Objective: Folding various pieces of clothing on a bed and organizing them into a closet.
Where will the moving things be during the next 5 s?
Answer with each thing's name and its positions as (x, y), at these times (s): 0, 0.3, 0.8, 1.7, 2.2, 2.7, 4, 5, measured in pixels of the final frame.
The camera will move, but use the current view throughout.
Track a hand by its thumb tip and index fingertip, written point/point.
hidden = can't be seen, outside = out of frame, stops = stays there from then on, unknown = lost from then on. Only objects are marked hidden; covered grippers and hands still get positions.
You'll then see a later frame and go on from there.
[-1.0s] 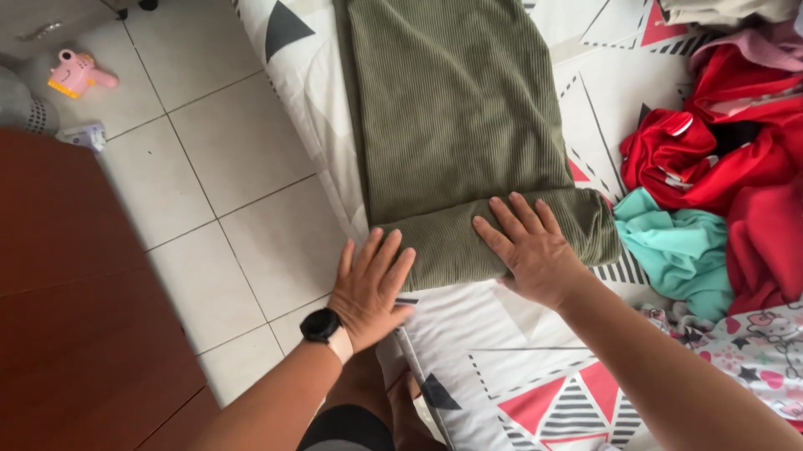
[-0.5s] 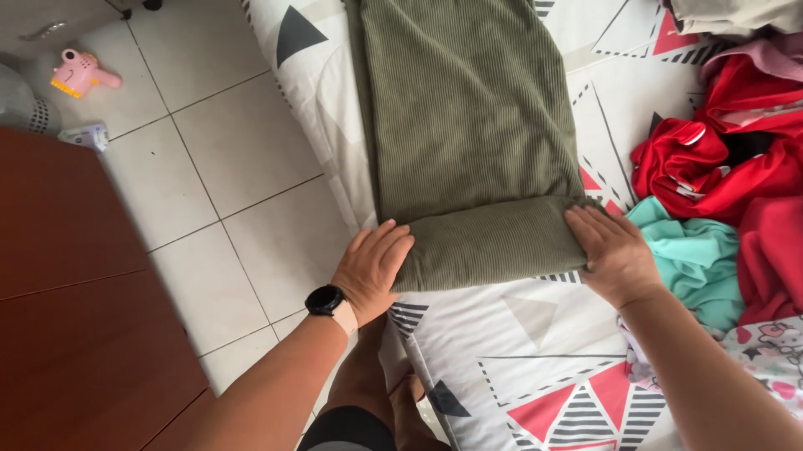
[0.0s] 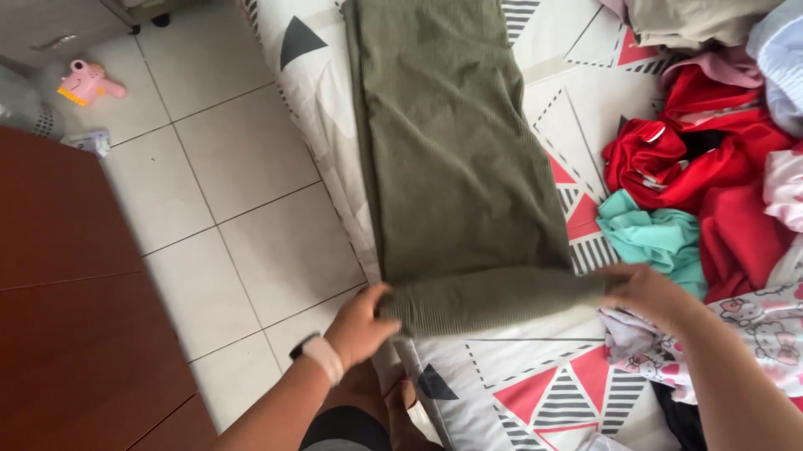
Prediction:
olive green ribbed pants: (462, 194) (456, 171) (461, 168) (448, 173) (452, 192) (452, 183) (462, 121) (457, 183)
left hand: (396, 322)/(396, 293) (379, 269)/(363, 248) (401, 298)/(410, 240) (386, 300)/(395, 247) (373, 246)/(377, 239) (393, 295)/(395, 238) (414, 137)/(402, 93) (418, 133)/(383, 131)
right hand: (604, 309)/(588, 298) (585, 213)/(605, 198) (560, 279)/(557, 217) (549, 267)/(532, 225) (543, 229)/(556, 195) (501, 272)/(493, 217) (508, 98)/(528, 90) (477, 147)/(495, 162)

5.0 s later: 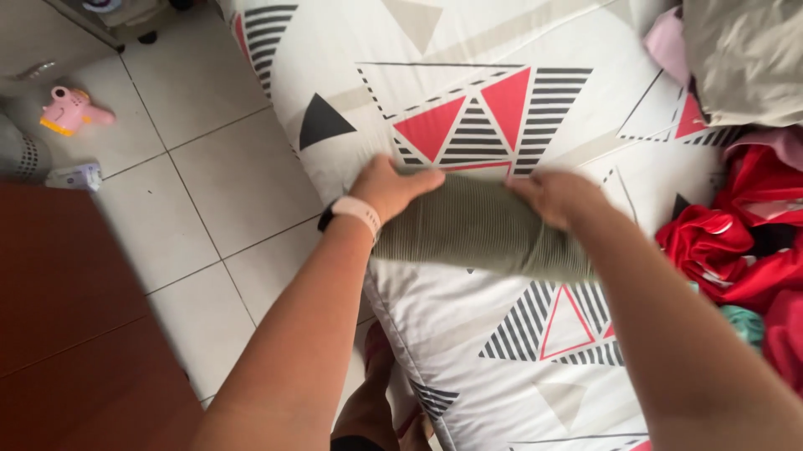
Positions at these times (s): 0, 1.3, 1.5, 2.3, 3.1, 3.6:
olive green ribbed pants: (483, 225) outside hidden outside outside outside
left hand: (438, 177)/(394, 164) outside unknown

